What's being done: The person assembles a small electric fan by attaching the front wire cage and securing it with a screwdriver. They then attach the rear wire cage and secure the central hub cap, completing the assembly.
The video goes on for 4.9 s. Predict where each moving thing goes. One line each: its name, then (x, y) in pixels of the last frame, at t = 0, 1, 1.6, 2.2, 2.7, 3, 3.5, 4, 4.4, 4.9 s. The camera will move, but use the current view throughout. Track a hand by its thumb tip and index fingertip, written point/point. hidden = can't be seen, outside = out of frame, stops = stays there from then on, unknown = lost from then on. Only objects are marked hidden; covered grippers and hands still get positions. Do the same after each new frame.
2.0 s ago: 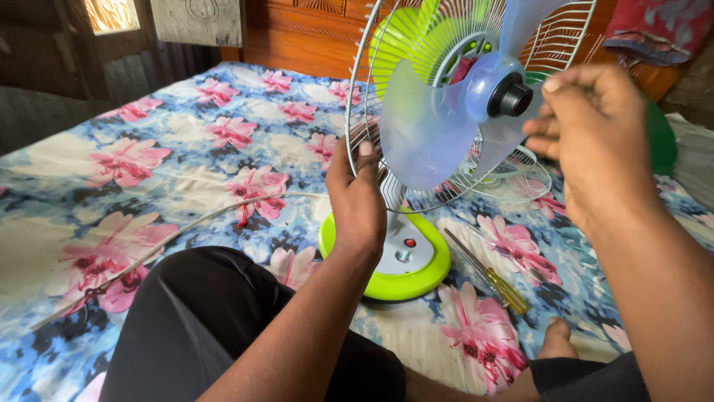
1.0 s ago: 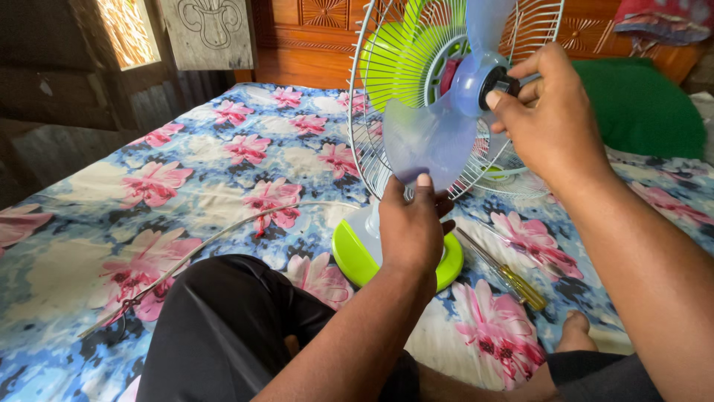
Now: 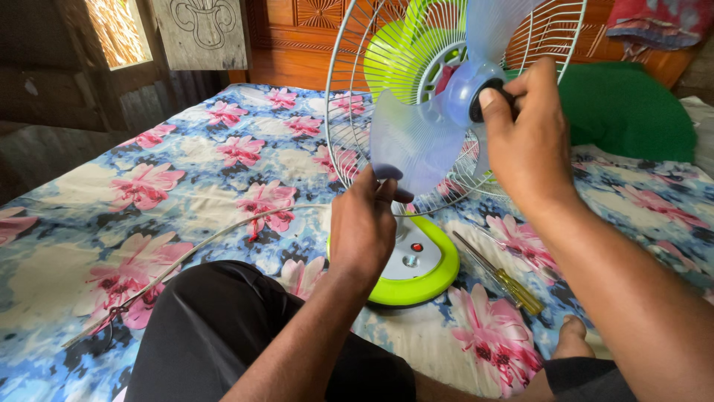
green and white table fan: (435, 134) (418, 129) (390, 107) stops
black hub cap: (489, 102) (407, 77) stops
light blue plastic guard ring: (483, 153) (483, 153) (483, 153) (483, 153) (483, 153) (483, 153) (483, 153) (483, 153) (529, 61) (527, 94)
left hand: (390, 178)/(395, 172) (304, 95)/(335, 98) (282, 64)/(313, 70) (302, 163)/(313, 172) (363, 257)/(355, 258) (364, 257)/(356, 258) (364, 254)/(356, 256) (395, 206)/(388, 207) (411, 171)/(403, 175) (388, 204)/(380, 207)
right hand: (486, 96)/(513, 92) (470, 188)/(485, 164) (441, 152)/(457, 127) (470, 261)/(469, 261) (445, 284)/(444, 280) (446, 288)/(445, 280) (440, 287)/(437, 281) (506, 152)/(515, 128) (555, 92)/(557, 77) (538, 124)/(544, 113)

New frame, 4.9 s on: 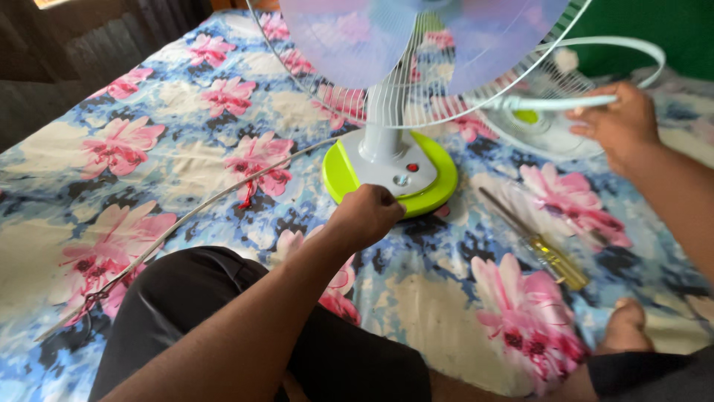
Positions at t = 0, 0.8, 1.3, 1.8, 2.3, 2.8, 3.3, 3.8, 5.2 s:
light blue plastic guard ring: (580, 73) (653, 127) (693, 102) hidden hidden (549, 320) (518, 119) (465, 46) (443, 64)
left hand: (402, 207)/(392, 208) (402, 262)/(391, 263) (452, 214)/(449, 208) (330, 91)/(347, 91) (453, 133)/(447, 116) (336, 100)/(338, 104) (262, 45)/(267, 48) (277, 12)/(277, 5) (289, 62)/(286, 69)
right hand: (580, 108)/(588, 96) (704, 178)/outside outside outside (601, 153)/(581, 128) (598, 156)/(591, 138) (626, 108)/(616, 94) (567, 64)/(570, 51) (546, 73)/(546, 69)

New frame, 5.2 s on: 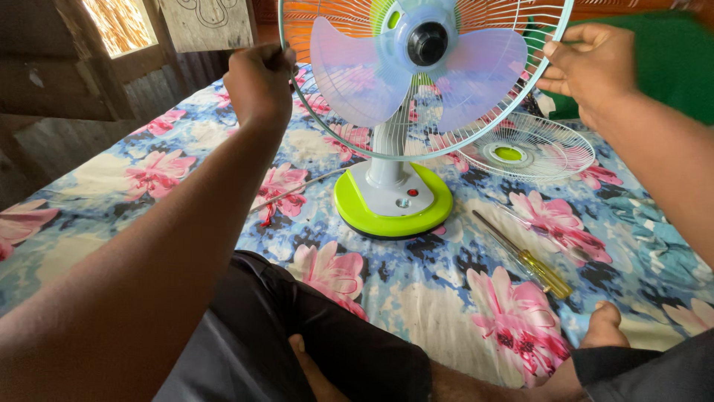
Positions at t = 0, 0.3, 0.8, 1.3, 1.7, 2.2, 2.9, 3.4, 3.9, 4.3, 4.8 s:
light blue plastic guard ring: (424, 39) (424, 50) (424, 55) (424, 52) (426, 40) (426, 21) (424, 5) (424, 6) (428, 7) (435, 10) (505, 30)
left hand: (291, 54)/(288, 61) (318, 109)/(321, 112) (318, 111)/(317, 113) (318, 114)/(318, 116) (296, 61)/(271, 47) (274, 17)/(267, 3) (275, 12)/outside (280, 10)/(268, 4) (284, 11)/(275, 13) (276, 16)/(262, 12) (321, 50)/(297, 60)
right hand: (548, 49)/(548, 44) (528, 76)/(524, 78) (525, 84)/(520, 89) (524, 99)/(520, 96) (549, 41)/(558, 30) (559, 3)/outside (555, 5)/outside (550, 28)/(559, 10) (560, 38)/(560, 37) (562, 49)/(572, 40) (690, 12)/(661, 23)

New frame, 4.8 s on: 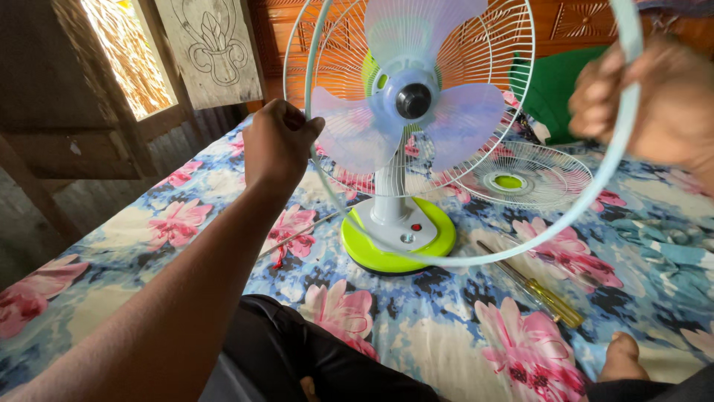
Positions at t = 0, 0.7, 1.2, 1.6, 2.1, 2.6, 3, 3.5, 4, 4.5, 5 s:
light blue plastic guard ring: (469, 100) (323, 174) (399, 183) (423, 81) (407, 74) (410, 80) (417, 82) (415, 98) (415, 99) (413, 78) (406, 69)
small clear-handled screwdriver: (524, 291) (524, 291) (524, 291) (524, 291) (524, 291) (524, 291) (524, 291) (524, 291) (524, 291) (508, 276) (510, 153)
left hand: (322, 121)/(302, 129) outside outside/(430, 47) outside outside (303, 29)/(298, 13) (301, 120)/(301, 122) (306, 135)/(306, 144) (308, 131)/(278, 127) (276, 49)/(253, 39) outside
right hand: (613, 83)/(593, 91) (418, 202)/(416, 222) (565, 79)/(544, 94) outside outside (521, 22)/(518, 12) (523, 84)/(517, 82) (508, 130)/(506, 128) (560, 227)/(559, 227) (517, 294)/(518, 279) (566, 154)/(555, 158)

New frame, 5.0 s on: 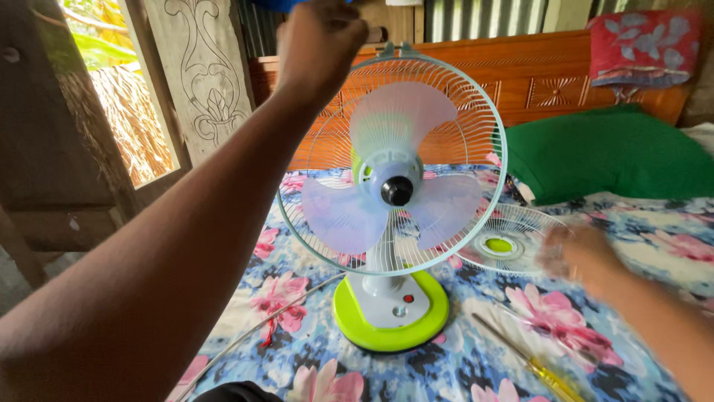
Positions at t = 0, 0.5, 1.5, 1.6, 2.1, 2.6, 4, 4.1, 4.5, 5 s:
small clear-handled screwdriver: (491, 238) (469, 48) (461, 46) stops
left hand: (359, 24)/(352, 20) (409, 55)/(404, 55) stops
right hand: (552, 231)/(542, 234) (477, 62)/(472, 51) (474, 46)/(468, 52) (474, 68)/(467, 46) (478, 62)/(472, 50) (479, 36)/(479, 54) (480, 23)/(470, 52) (481, 38)/(476, 35) (478, 28)/(478, 49) (473, 44)/(470, 47)

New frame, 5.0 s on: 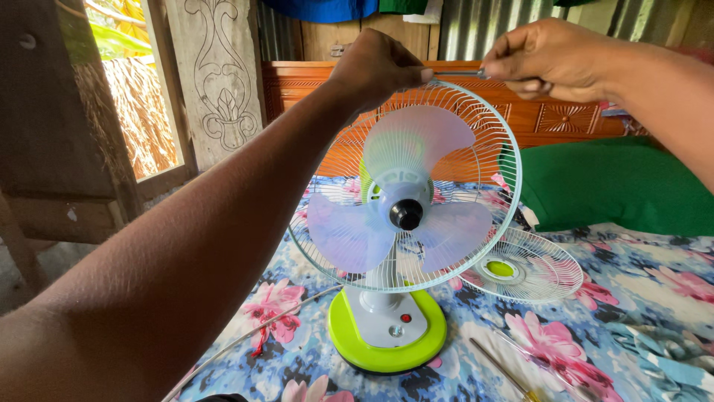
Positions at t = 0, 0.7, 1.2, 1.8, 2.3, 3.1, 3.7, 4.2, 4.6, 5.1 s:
green and white table fan: (395, 233) (395, 233) (402, 241) (408, 245) (409, 247) (405, 243) (413, 246) (411, 242) (412, 247) (408, 242)
light blue plastic guard ring: (403, 186) (399, 187) (407, 183) (408, 185) (410, 187) (405, 185) (418, 185) (409, 181) (406, 188) (410, 182)
small clear-handled screwdriver: (483, 73) (536, 92) (522, 230) (524, 242) (525, 241) (521, 242) (547, 198) (541, 199) (539, 205) (540, 206)
left hand: (427, 78)/(418, 75) (423, 59)/(405, 49) (323, 236)/(296, 221) (317, 260)/(306, 258) (321, 258)/(317, 260) (327, 270)/(313, 260) (301, 197)/(284, 203) (301, 157)/(297, 154) (305, 159)/(292, 161) (294, 192)/(287, 180)
right hand: (490, 69)/(485, 71) (525, 105)/(528, 119) (500, 242)/(504, 239) (500, 250)/(504, 243) (498, 256)/(501, 254) (501, 253)/(506, 247) (515, 213)/(529, 210) (517, 216)/(526, 197) (519, 220)/(525, 203) (520, 222)/(525, 207)

